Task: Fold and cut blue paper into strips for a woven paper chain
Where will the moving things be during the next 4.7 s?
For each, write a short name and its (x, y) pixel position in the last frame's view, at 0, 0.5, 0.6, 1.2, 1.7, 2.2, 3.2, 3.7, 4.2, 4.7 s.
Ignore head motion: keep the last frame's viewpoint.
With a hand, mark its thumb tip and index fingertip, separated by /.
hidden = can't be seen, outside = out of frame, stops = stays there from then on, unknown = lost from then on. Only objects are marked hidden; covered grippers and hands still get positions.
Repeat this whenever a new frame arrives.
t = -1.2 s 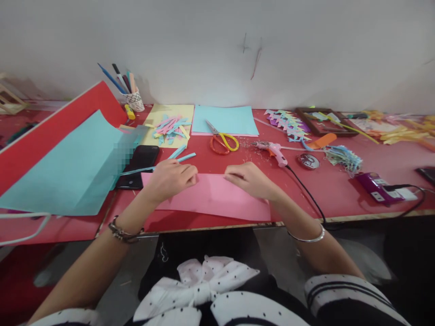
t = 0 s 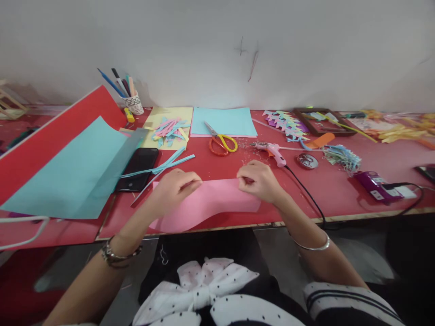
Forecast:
folded pink paper sheet: (209, 198) (201, 202) (199, 202) (216, 195) (212, 195) (206, 208) (199, 204) (218, 202) stops
left hand: (199, 179)/(195, 190) (202, 177)/(200, 183) (205, 177)/(202, 182) (169, 181)/(170, 190) (181, 170)/(184, 162) (217, 182)/(206, 192) (208, 182)/(203, 189) (168, 182)/(165, 190) (192, 221)/(199, 193) (191, 221)/(197, 195)
right hand: (246, 179)/(246, 185) (217, 180)/(218, 186) (211, 179)/(215, 188) (231, 175)/(237, 185) (230, 177)/(234, 186) (223, 182)/(224, 191) (214, 184)/(219, 191) (237, 181)/(243, 188) (234, 191)/(230, 181) (229, 224)/(222, 197)

